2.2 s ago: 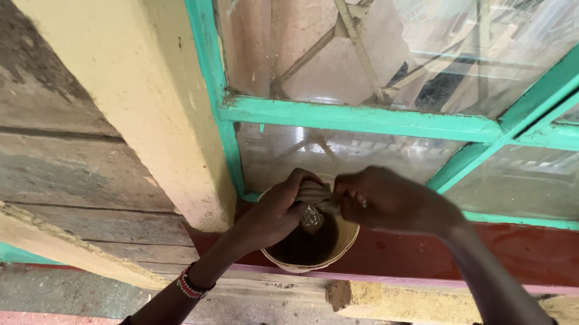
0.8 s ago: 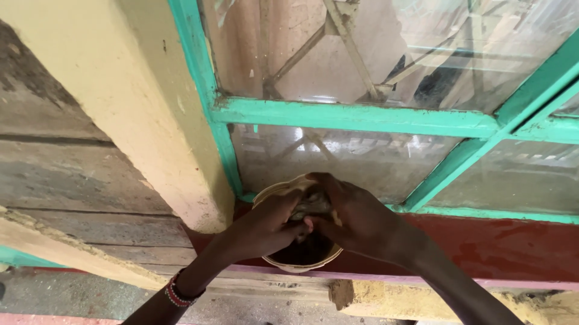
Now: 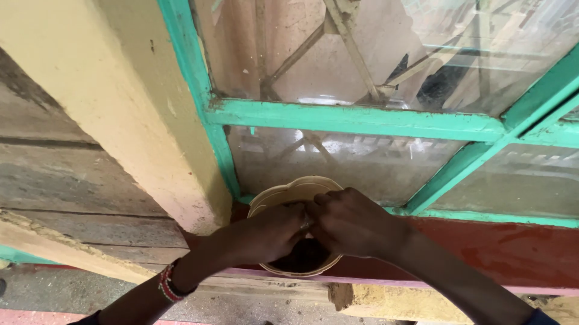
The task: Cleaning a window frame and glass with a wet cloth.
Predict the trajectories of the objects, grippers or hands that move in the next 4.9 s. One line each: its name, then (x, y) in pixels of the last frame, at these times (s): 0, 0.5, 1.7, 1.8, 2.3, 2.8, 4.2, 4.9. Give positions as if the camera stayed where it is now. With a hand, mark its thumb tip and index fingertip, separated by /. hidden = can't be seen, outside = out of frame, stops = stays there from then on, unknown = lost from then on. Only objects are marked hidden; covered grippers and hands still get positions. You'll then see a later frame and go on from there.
brown wet cloth: (307, 220) (310, 217) (301, 229) (304, 233) (316, 218) (319, 219) (311, 222) (317, 222)
left hand: (304, 237)/(304, 230) (310, 236)/(300, 220) (313, 250)/(295, 240) (308, 246)/(297, 235) (292, 230)/(301, 215) (300, 217)/(309, 197) (333, 243)/(334, 224) (295, 223)/(300, 214)
right hand: (318, 231)/(319, 222) (311, 215)/(318, 229) (320, 215)/(324, 209) (319, 215)/(320, 210) (329, 222)/(322, 210) (321, 230)/(314, 210) (334, 232)/(338, 211) (321, 217)/(328, 232)

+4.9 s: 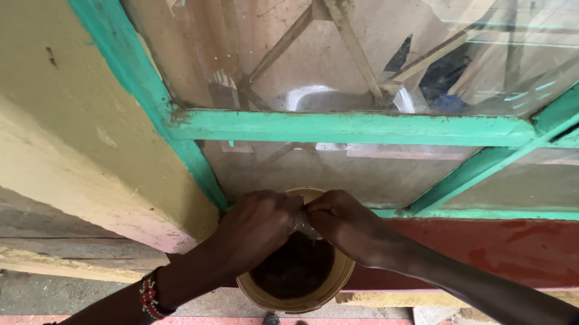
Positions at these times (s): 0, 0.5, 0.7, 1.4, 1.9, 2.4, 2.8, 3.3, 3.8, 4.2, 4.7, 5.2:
brown wet cloth: (306, 225) (303, 213) (311, 194) (283, 247) (295, 237) (314, 226) (318, 240) (328, 251) (315, 209) (297, 201) (269, 252) outside
left hand: (282, 225)/(287, 215) (281, 207)/(287, 195) (287, 213)/(295, 180) (302, 235)/(283, 247) (308, 263)/(291, 251) (300, 228)/(295, 216) (300, 231)/(302, 224) (308, 243)/(308, 232) (291, 238)/(295, 202) (280, 232)/(280, 206) (264, 287)/(247, 246) outside/(207, 316)
right hand: (310, 219)/(318, 235) (302, 200)/(318, 222) (308, 197)/(305, 199) (321, 228)/(292, 199) (316, 222)/(322, 211) (324, 236)/(314, 224) (307, 263)/(300, 253) (309, 276)/(317, 273) (327, 215)/(320, 190) (291, 235)/(298, 169) (274, 278)/(257, 221) outside/(171, 306)

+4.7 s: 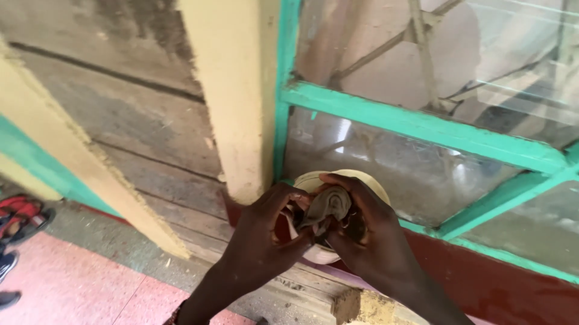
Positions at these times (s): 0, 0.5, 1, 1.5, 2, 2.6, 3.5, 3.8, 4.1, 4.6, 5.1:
brown wet cloth: (327, 207) (246, 259) (205, 248) (205, 268) (217, 279) (225, 266) (208, 278) (210, 277) (223, 268) (214, 277) (212, 294)
left hand: (316, 233)/(309, 201) (253, 274)/(257, 256) (211, 261)/(220, 242) (171, 261)/(192, 250) (178, 261)/(175, 267) (215, 263)/(224, 252) (217, 257)/(210, 259) (204, 274)/(206, 257) (203, 273)/(212, 257) (209, 276)/(215, 254) (214, 282)/(225, 264)
right hand: (326, 228)/(325, 179) (262, 267)/(245, 228) (217, 255)/(224, 231) (225, 269)/(232, 260) (250, 275)/(247, 270) (237, 282)/(246, 278) (228, 263)/(237, 257) (228, 273)/(234, 264) (236, 277)/(246, 264) (216, 283)/(234, 260) (217, 289)/(225, 278)

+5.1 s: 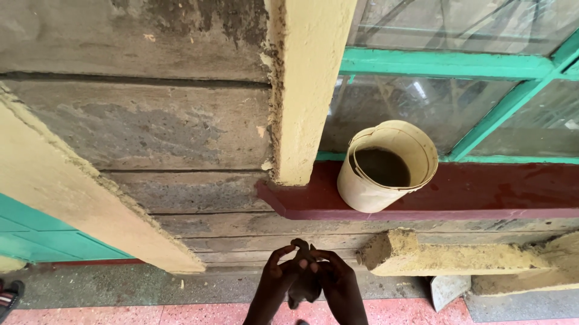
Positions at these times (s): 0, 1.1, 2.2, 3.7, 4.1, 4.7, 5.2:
brown wet cloth: (304, 275) (307, 281) (309, 245) (305, 139) (295, 173) (291, 153) (300, 66)
left hand: (301, 264)/(295, 248) (310, 293)/(301, 258) (290, 239)/(289, 225) (313, 174)/(325, 144) (300, 201)/(312, 176) (294, 192)/(308, 161) (303, 132)/(327, 75)
right hand: (312, 266)/(310, 256) (318, 268)/(319, 249) (309, 251)/(310, 240) (296, 175)/(305, 150) (295, 208)/(297, 183) (287, 188)/(293, 158) (292, 126)/(305, 82)

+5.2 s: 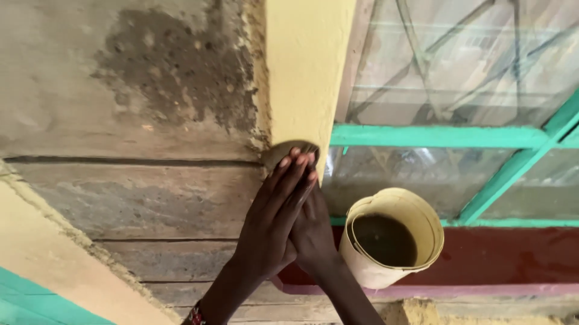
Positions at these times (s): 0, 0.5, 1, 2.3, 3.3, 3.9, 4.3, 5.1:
brown wet cloth: (291, 155) (310, 20) (310, 124) (289, 249) (294, 237) (320, 231) (323, 223) (364, 278)
left hand: (294, 217)/(313, 170) (306, 109)/(335, 47) (303, 182)/(329, 140) (283, 288)/(300, 256) (305, 282)/(303, 239) (323, 279)/(335, 238) (326, 276)/(338, 233) (357, 273)/(335, 244)
right hand: (285, 206)/(297, 166) (296, 104)/(321, 52) (296, 180)/(308, 143) (290, 280)/(290, 261) (300, 254)/(302, 240) (321, 257)/(331, 239) (322, 249)/(336, 224) (382, 289)/(374, 277)

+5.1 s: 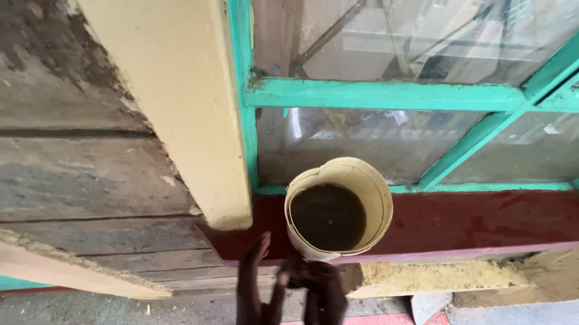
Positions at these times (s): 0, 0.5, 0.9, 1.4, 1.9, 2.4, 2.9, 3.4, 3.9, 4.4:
brown wet cloth: (297, 272) (336, 281) (336, 281) (359, 271) (436, 267) (470, 261) (457, 264) (434, 287) (413, 286) (342, 254)
cream plastic bucket: (338, 209) (334, 217) (337, 221) (358, 214) (424, 214) (459, 209) (462, 208) (468, 206) stops
left hand: (283, 272)/(264, 238) (327, 270)/(302, 207) (325, 262)/(307, 206) (356, 251)/(336, 200) (434, 243)/(405, 196) (475, 238)/(438, 198) (490, 239)/(452, 191) (446, 247)/(402, 181) (378, 250)/(341, 185) (318, 251)/(284, 185)
right hand: (315, 282)/(306, 271) (329, 265)/(358, 228) (328, 266)/(344, 238) (351, 257)/(366, 232) (426, 254)/(441, 225) (469, 246)/(472, 225) (454, 254)/(464, 231) (423, 275)/(480, 253) (410, 272)/(477, 254) (337, 241)/(383, 216)

